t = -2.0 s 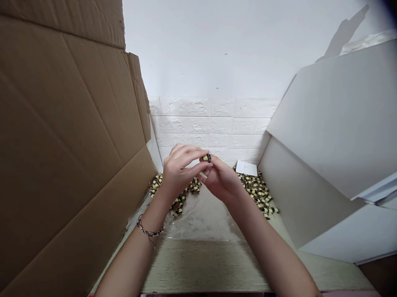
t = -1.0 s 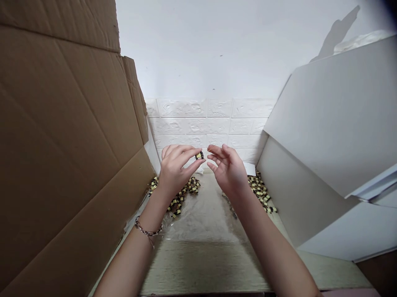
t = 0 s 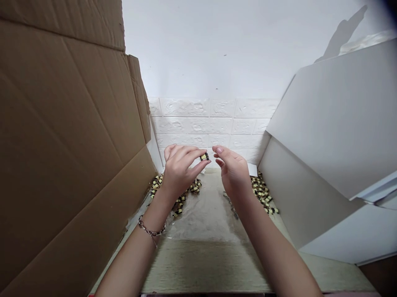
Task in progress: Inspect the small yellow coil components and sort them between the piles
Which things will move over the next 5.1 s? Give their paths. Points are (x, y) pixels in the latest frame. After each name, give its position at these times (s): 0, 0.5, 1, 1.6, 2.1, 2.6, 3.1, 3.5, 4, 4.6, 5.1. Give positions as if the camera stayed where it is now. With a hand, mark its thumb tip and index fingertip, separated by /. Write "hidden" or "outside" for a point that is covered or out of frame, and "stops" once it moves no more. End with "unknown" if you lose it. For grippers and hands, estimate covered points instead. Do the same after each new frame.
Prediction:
right hand: (218, 148)/(215, 147) (217, 149)/(213, 150) (215, 152)/(212, 156) (216, 151)/(215, 159) (217, 150)/(217, 153) (220, 148)/(222, 152) (217, 149)/(216, 151) (214, 151)/(213, 153) (213, 152)/(212, 154) (213, 151)/(212, 155) (217, 149)/(215, 156)

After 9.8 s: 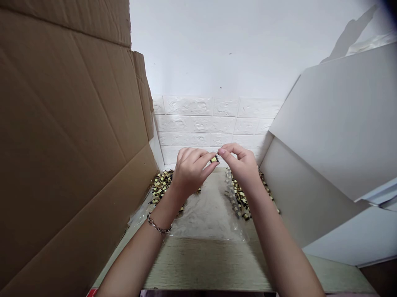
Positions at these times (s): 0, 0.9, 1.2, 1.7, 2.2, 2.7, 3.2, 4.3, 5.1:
small yellow and black coil: (214, 159) (212, 161) (209, 160) (206, 156) (203, 151) (209, 156) (210, 157) (209, 158) (204, 153)
left hand: (216, 164)/(215, 156) (215, 164)/(213, 158) (213, 163)/(210, 160) (206, 160)/(206, 155) (206, 154)/(205, 151) (209, 159)/(213, 155) (209, 160)/(212, 155) (211, 164)/(212, 161) (209, 156)/(206, 149)
right hand: (220, 150)/(220, 156) (215, 153)/(216, 157) (213, 155)/(214, 158) (208, 158)/(208, 163) (212, 159)/(210, 162) (217, 154)/(216, 154) (215, 157)/(211, 158) (213, 160)/(210, 163) (217, 159)/(215, 157)

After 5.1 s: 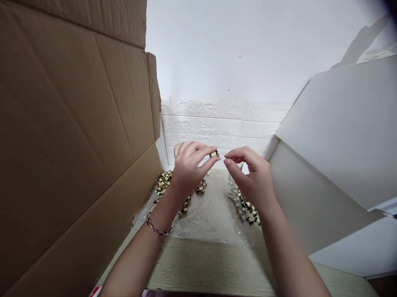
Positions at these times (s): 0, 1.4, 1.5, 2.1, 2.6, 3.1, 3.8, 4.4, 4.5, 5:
small yellow and black coil: (214, 154) (219, 158) (220, 158) (219, 157) (221, 159) (223, 160) (221, 158) (221, 159) (220, 159) (223, 162)
left hand: (218, 158)/(216, 151) (218, 160)/(220, 154) (218, 160)/(219, 154) (217, 160)/(219, 154) (217, 160)/(221, 156) (218, 162)/(222, 157) (221, 162)/(220, 155) (226, 165)/(226, 155) (225, 165)/(226, 156) (227, 168)/(227, 161)
right hand: (227, 161)/(226, 159) (228, 162)/(238, 172) (226, 165)/(234, 173) (230, 158)/(222, 173) (223, 160)/(221, 177) (225, 163)/(223, 177) (228, 166)/(229, 176) (231, 162)/(233, 175) (232, 161)/(234, 175) (234, 165)/(243, 180)

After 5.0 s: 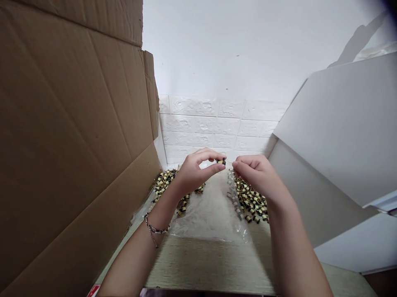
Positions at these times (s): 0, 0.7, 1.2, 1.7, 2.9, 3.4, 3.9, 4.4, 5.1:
small yellow and black coil: (221, 161) (226, 168) (226, 172) (225, 170) (230, 156) (224, 154) (231, 162) (234, 164) (231, 165)
left hand: (225, 167)/(226, 160) (226, 167)/(231, 168) (228, 170)/(232, 178) (225, 169)/(229, 171) (224, 151)/(236, 157) (220, 150)/(230, 154) (224, 156)/(236, 161) (228, 159)/(233, 167) (230, 161)/(234, 167)
right hand: (233, 163)/(241, 179) (238, 166)/(253, 178) (241, 165)/(251, 178) (232, 164)/(242, 175) (240, 156)/(243, 171) (245, 155)/(251, 170) (255, 159)/(258, 162) (247, 163)/(241, 162) (241, 164)/(234, 165)

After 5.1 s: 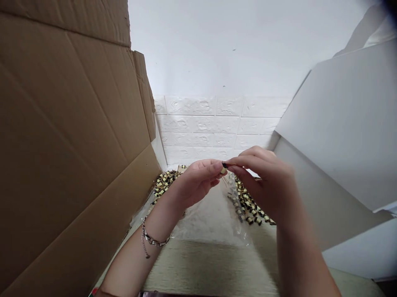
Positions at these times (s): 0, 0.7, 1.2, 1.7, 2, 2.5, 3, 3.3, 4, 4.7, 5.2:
small yellow and black coil: (224, 168) (224, 168) (225, 165) (225, 167) (224, 164) (210, 153) (210, 153) (212, 154) (214, 156) (214, 157) (207, 153)
left hand: (223, 164)/(228, 170) (223, 163)/(229, 170) (219, 160)/(227, 169) (218, 162)/(229, 169) (220, 162)/(226, 162) (215, 158)/(212, 152) (213, 157)/(212, 151) (213, 159)/(214, 153) (216, 161)/(215, 155) (215, 161)/(215, 155) (211, 156)/(207, 153)
right hand: (234, 167)/(227, 168) (235, 167)/(228, 168) (235, 163)/(233, 163) (235, 165)/(234, 164) (238, 157)/(237, 157) (228, 148)/(221, 149) (223, 149)/(217, 150) (220, 152)/(215, 150) (222, 154)/(219, 156) (223, 153)/(220, 158) (223, 149)/(222, 142)

